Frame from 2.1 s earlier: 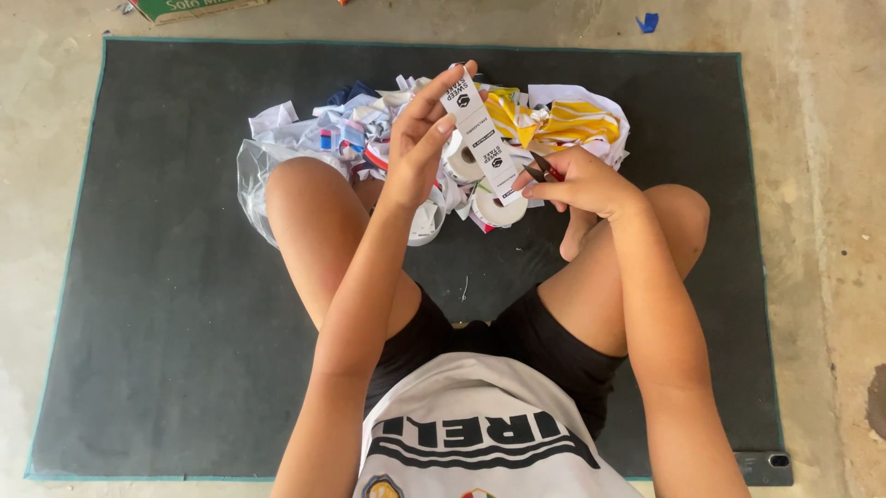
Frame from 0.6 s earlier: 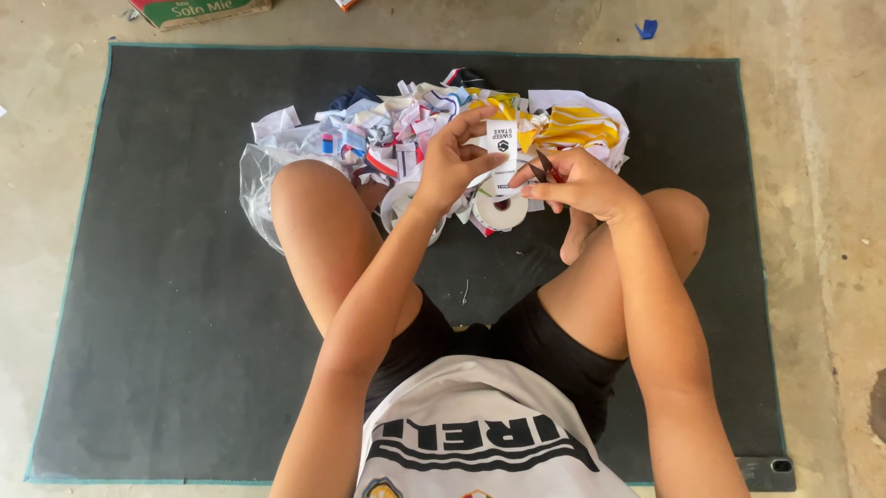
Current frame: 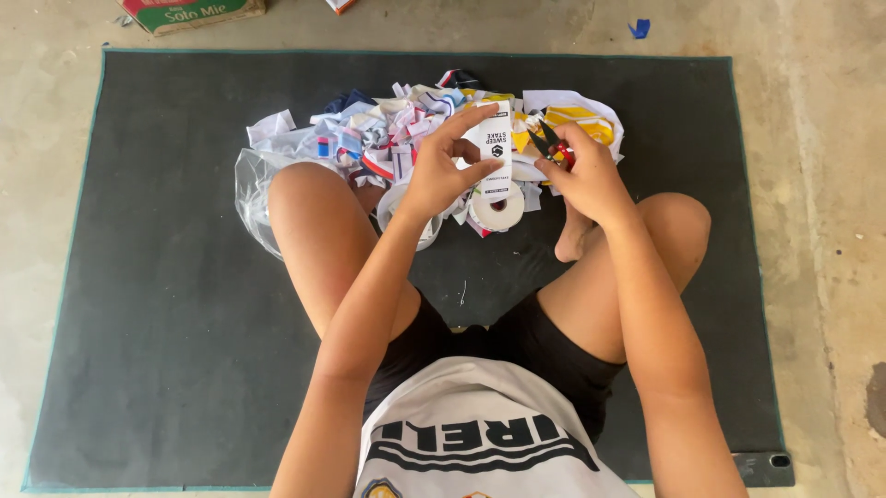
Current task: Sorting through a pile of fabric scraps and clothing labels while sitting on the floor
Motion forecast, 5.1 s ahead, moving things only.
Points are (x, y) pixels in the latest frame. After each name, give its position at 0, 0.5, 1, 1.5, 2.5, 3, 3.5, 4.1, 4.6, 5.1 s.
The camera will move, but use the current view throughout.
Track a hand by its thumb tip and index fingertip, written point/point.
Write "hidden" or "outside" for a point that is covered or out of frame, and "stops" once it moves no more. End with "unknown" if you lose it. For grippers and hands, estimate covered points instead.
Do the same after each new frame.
red and green thread snips: (551, 145) (589, 125) (582, 107) (565, 112) (589, 117) (570, 114) (588, 96) (566, 112) (552, 123) (543, 126)
white printed label strip: (496, 149) (503, 152) (510, 151) (509, 148) (510, 146) (501, 141) (491, 124) (505, 137) (502, 141) (501, 150)
left hand: (498, 164)/(495, 108) (502, 172)/(505, 112) (516, 172)/(505, 103) (514, 170)/(499, 101) (511, 173)/(498, 98) (507, 167)/(489, 93) (499, 147)/(475, 76) (510, 159)/(493, 90) (505, 160)/(492, 94) (504, 172)/(494, 106)
right hand: (545, 161)/(549, 140) (577, 129)/(585, 106) (589, 113)/(575, 94) (574, 115)/(570, 87) (573, 113)/(558, 104) (564, 113)/(565, 113) (590, 101)/(595, 86) (551, 112)/(569, 97) (540, 131)/(559, 110) (535, 136)/(549, 111)

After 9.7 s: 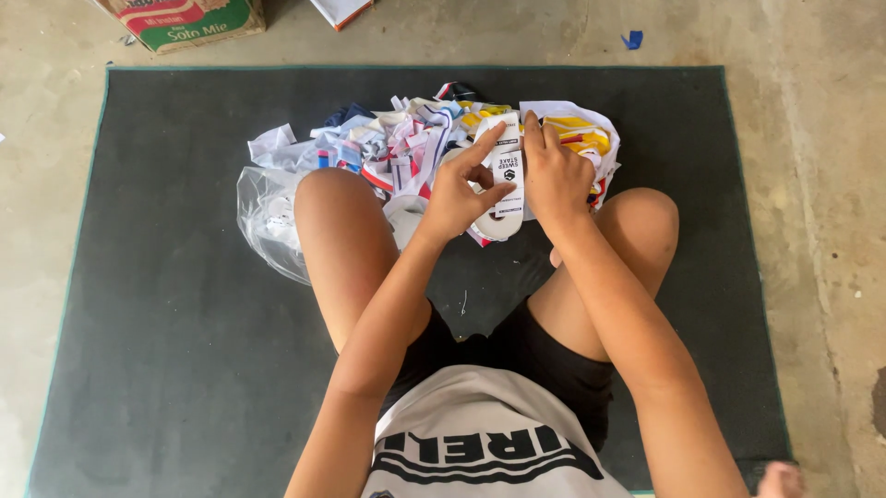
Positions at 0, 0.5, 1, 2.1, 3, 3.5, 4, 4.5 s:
right hand: (526, 138)/(532, 113) (524, 138)/(532, 117) (529, 142)/(532, 119) (537, 153)/(530, 120) stops

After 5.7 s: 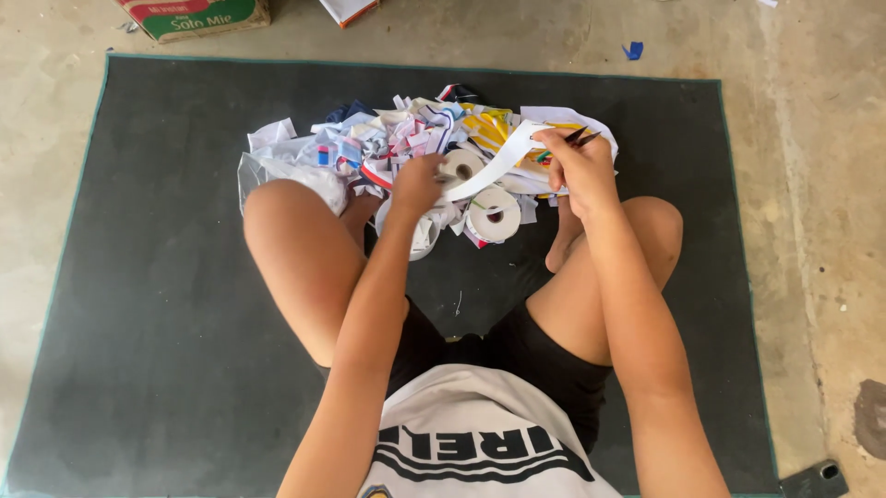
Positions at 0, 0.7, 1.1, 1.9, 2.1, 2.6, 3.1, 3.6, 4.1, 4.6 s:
red and green thread snips: (577, 141) (569, 143) (545, 153) (552, 149) (550, 147) (543, 135) (540, 132) (552, 128) (546, 144) (546, 149)
white printed label strip: (504, 159) (505, 161) (498, 151) (470, 154) (472, 158) (472, 147) (481, 146) (490, 150) (489, 150) (498, 164)
left hand: (437, 184)/(449, 163) (477, 172)/(464, 133) (497, 174)/(494, 133) (466, 155)/(465, 117) (468, 164)/(468, 120) (466, 151)/(484, 109) (480, 158)/(480, 115) (494, 169)/(490, 113) (497, 171)/(495, 103) (501, 197)/(504, 116)
right hand: (544, 136)/(538, 134) (535, 139)/(530, 137) (512, 162)/(508, 164) (526, 146)/(528, 144) (525, 144)/(536, 143) (527, 134)/(532, 143) (527, 140)/(539, 136) (528, 137)/(550, 139) (541, 152)/(558, 143) (550, 149)/(556, 145)

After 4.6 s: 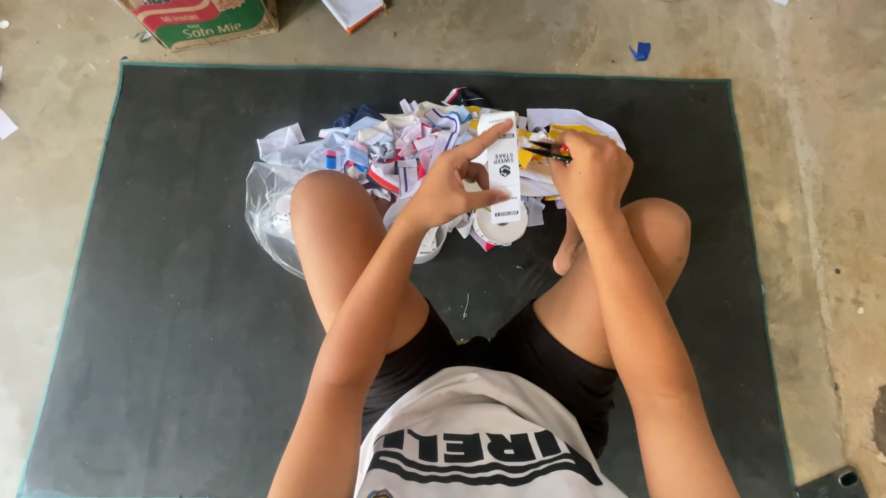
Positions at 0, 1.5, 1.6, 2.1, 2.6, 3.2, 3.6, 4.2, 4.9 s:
red and green thread snips: (551, 151) (538, 159) stops
white printed label strip: (503, 167) (510, 178) stops
left hand: (505, 200)/(508, 119) (510, 209)/(518, 133) stops
right hand: (556, 151)/(561, 147) (536, 151)/(542, 144) stops

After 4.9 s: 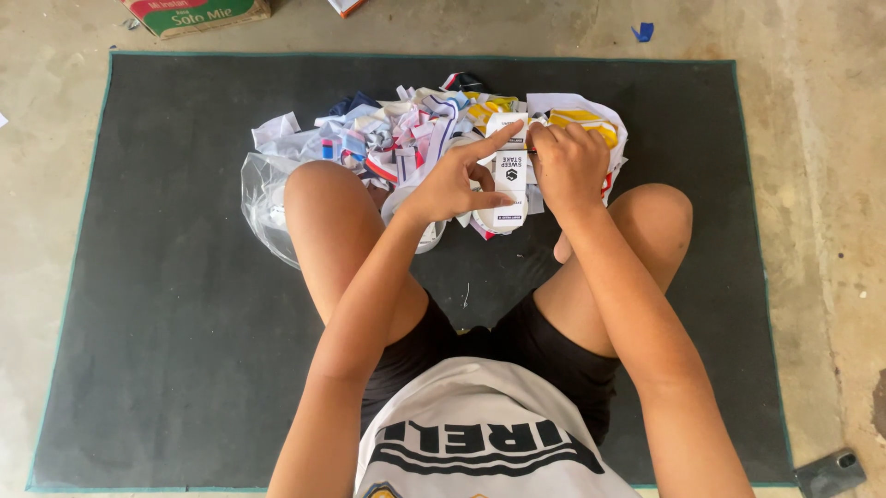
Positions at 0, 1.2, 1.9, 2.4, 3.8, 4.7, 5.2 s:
red and green thread snips: (533, 151) (571, 122) (593, 107) (610, 106) (631, 116) hidden hidden
white printed label strip: (509, 170) (500, 125) (522, 132) (531, 130) (547, 97) hidden hidden
left hand: (509, 202)/(519, 124) (506, 197)/(512, 113) (482, 183)/(484, 118) (420, 195)/(427, 180) (476, 123)/(458, 98) (470, 190)/(462, 156) (468, 184)/(471, 176)
right hand: (533, 136)/(536, 134) (535, 123)/(533, 125) (550, 111)/(553, 116) (570, 106)/(576, 109) (583, 111)/(587, 124) unknown

